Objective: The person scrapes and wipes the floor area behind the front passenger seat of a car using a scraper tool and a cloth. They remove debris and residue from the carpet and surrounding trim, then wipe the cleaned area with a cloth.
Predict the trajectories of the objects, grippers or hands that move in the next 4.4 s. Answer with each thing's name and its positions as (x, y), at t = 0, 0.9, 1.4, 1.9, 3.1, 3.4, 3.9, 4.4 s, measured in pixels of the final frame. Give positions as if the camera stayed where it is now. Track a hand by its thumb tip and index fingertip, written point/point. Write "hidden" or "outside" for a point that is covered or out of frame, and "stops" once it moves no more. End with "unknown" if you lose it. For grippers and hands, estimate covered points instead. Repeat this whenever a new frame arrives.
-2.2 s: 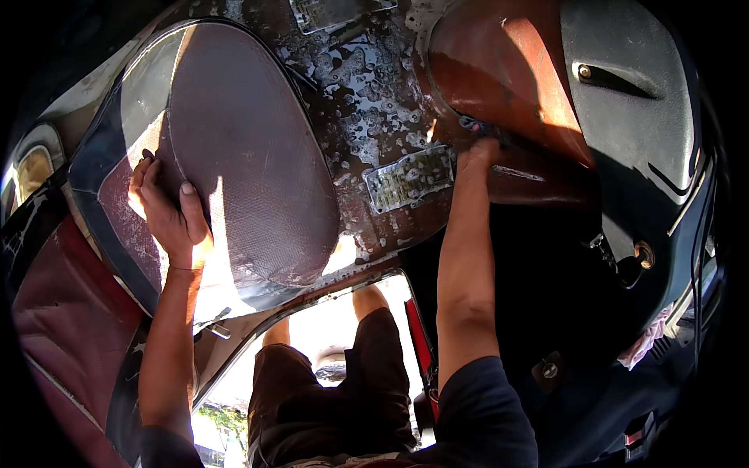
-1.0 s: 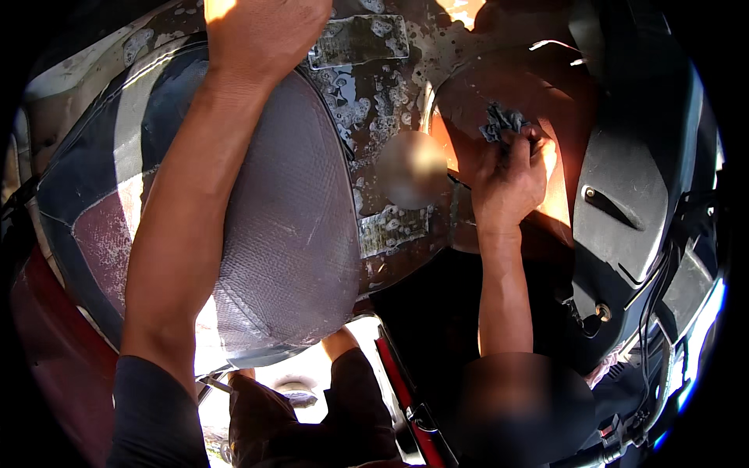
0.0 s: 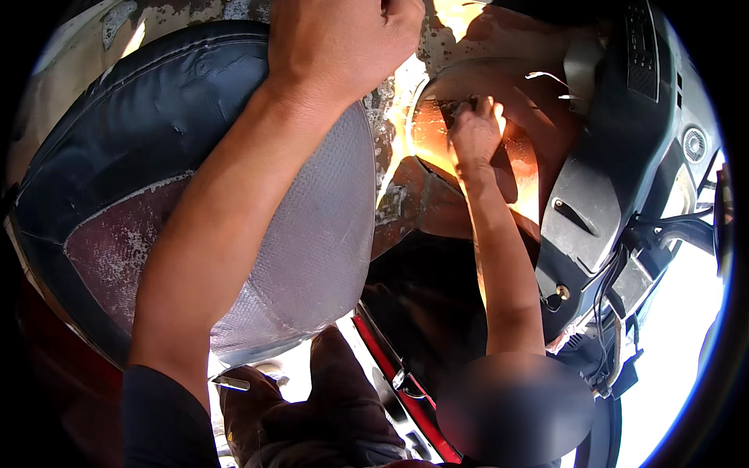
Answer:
dark gray cloth: (458, 111) hidden hidden hidden (439, 43) (454, 32) (478, 15) (418, 4)
left hand: outside outside outside/(371, 2) outside/(360, 4) (378, 7)/(372, 8) (377, 6)/(372, 9) (366, 14)/(362, 25) (372, 9)/(361, 18)
right hand: (464, 116)/(466, 112) (471, 75)/(473, 74) (525, 73)/(529, 67) (381, 108)/(386, 92) (465, 39)/(463, 40) (546, 29)/(561, 41) (487, 14)/(482, 11) (420, 7)/(428, 0)

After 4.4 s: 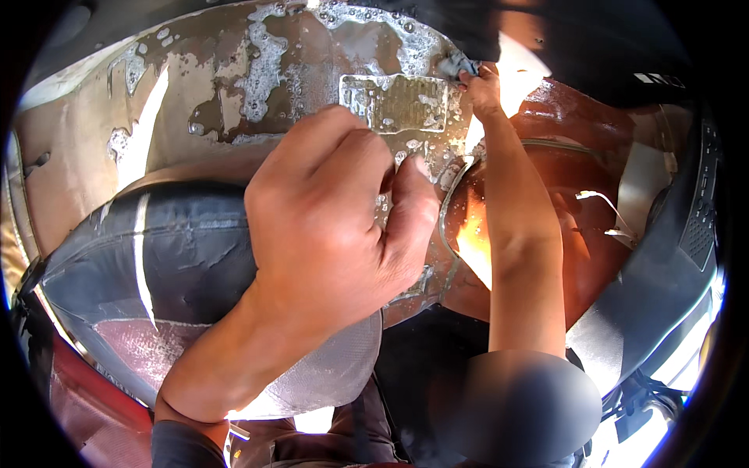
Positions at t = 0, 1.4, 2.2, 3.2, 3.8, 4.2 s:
dark gray cloth: (461, 68) (505, 123) (475, 76) (318, 20) (375, 61) (405, 56)
left hand: (387, 162)/(369, 184) (391, 154)/(364, 185) (382, 161)/(362, 187) (412, 170)/(390, 184) (416, 169)/(392, 182) (410, 167)/(389, 187)
right hand: (463, 72)/(472, 63) (479, 120)/(482, 121) (471, 84)/(486, 77) (307, 31)/(314, 27) (384, 70)/(391, 67) (400, 59)/(407, 55)

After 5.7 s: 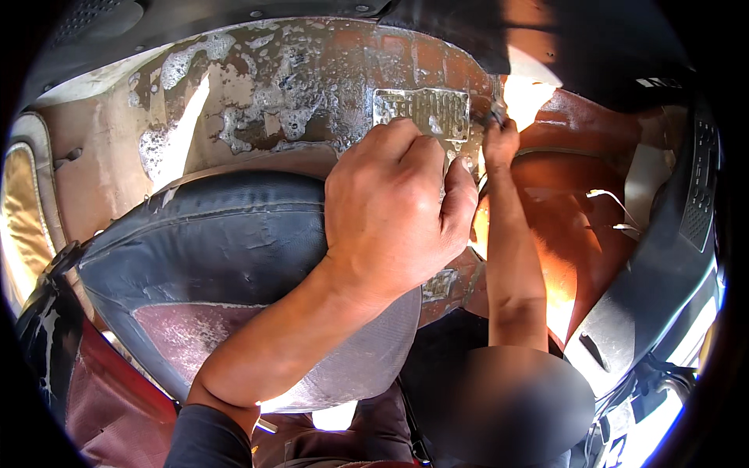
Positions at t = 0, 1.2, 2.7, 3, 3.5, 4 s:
dark gray cloth: (491, 115) (425, 102) (402, 152) (398, 155) (369, 97) (303, 108)
left hand: (446, 162)/(427, 179) (435, 160)/(416, 176) (439, 144)/(417, 165) (428, 145)/(403, 162) (436, 145)/(415, 163) (438, 152)/(422, 168)
right hand: (484, 115)/(491, 115) (438, 116)/(439, 97) (399, 156)/(412, 156) (404, 158)/(413, 159) (364, 116)/(374, 110) (333, 104)/(337, 98)

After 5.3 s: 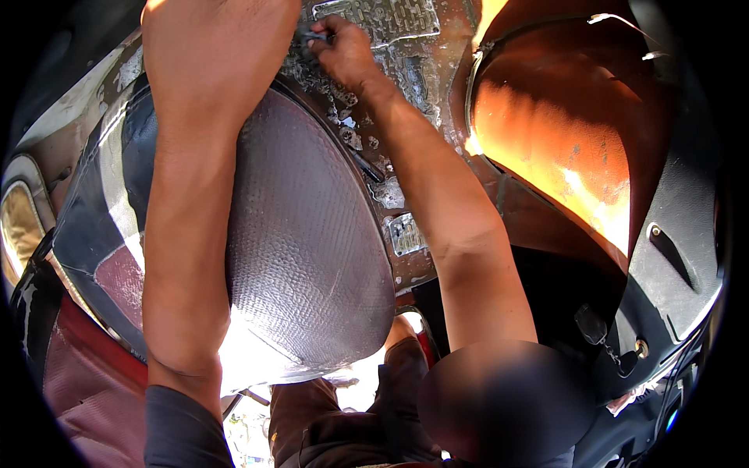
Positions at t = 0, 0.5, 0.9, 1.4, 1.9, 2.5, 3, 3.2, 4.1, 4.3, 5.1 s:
dark gray cloth: (312, 39) (368, 186) (364, 164) (466, 149) (439, 112) (426, 99) (376, 179) (359, 207) (398, 226) (390, 234) (361, 263)
right hand: (315, 47)/(316, 34) (374, 181)/(364, 168) (364, 182)/(359, 171) (447, 162)/(456, 159) (437, 124)/(448, 112) (436, 103)/(438, 88) (347, 228)/(344, 223) (366, 219)/(365, 207) (387, 231)/(397, 224) (327, 263)/(329, 250) (360, 266)/(368, 258)

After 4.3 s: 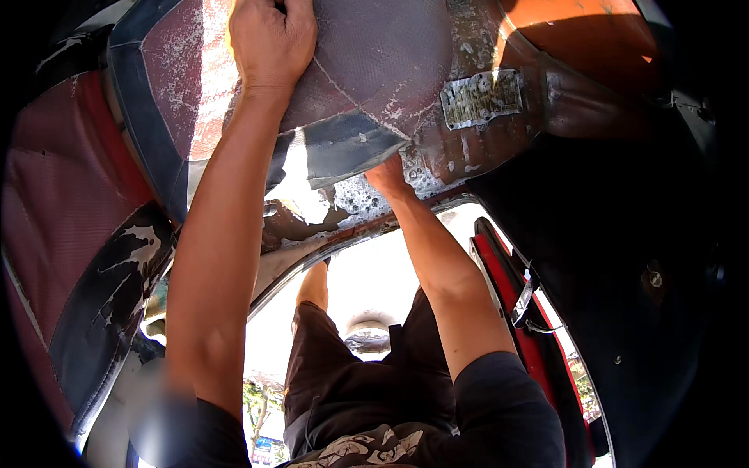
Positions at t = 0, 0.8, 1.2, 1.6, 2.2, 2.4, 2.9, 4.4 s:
dark gray cloth: (438, 116) (408, 151) (425, 146) (443, 141) (465, 135) (363, 163) (446, 102) (440, 146)
left hand: outside (318, 333)/(320, 334) (309, 348)/(315, 356) (296, 338)/(306, 347) (271, 345)/(277, 350) (247, 339)/(247, 340) (247, 322)/(234, 317) (257, 316)/(246, 317)
right hand: (371, 149)/(374, 132) (407, 153)/(416, 147) (525, 129)/(542, 121) (432, 182)/(437, 178) (442, 140)/(456, 138) (361, 169)/(367, 161) (429, 105)/(434, 93) (421, 156)/(428, 152)

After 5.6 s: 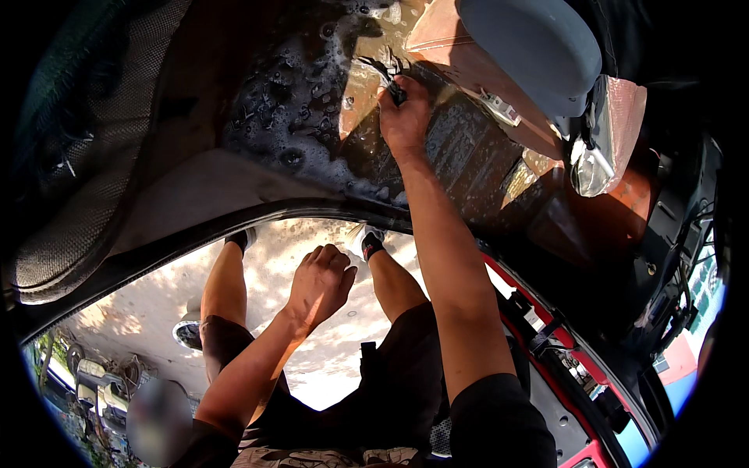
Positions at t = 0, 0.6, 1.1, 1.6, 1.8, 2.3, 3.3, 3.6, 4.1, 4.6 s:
dark gray cloth: (390, 80) (414, 76) (401, 193) (385, 73) (335, 164) (347, 14) (235, 115) outside (225, 93) outside
left hand: (350, 274)/(346, 272) (356, 260)/(348, 255) (355, 252)/(346, 246) (355, 249)/(347, 241) (354, 248)/(346, 238) (355, 246)/(345, 236) (354, 247)/(345, 234) (350, 247)/(344, 232) (350, 247)/(342, 229) (356, 238)/(346, 214)
right hand: (388, 92)/(403, 82) (403, 79)/(416, 73) (392, 198)/(399, 192) (371, 90)/(381, 86) (336, 170)/(345, 156) (326, 24)/(336, 16) (233, 112)/(229, 88) outside (226, 102)/(228, 75) outside

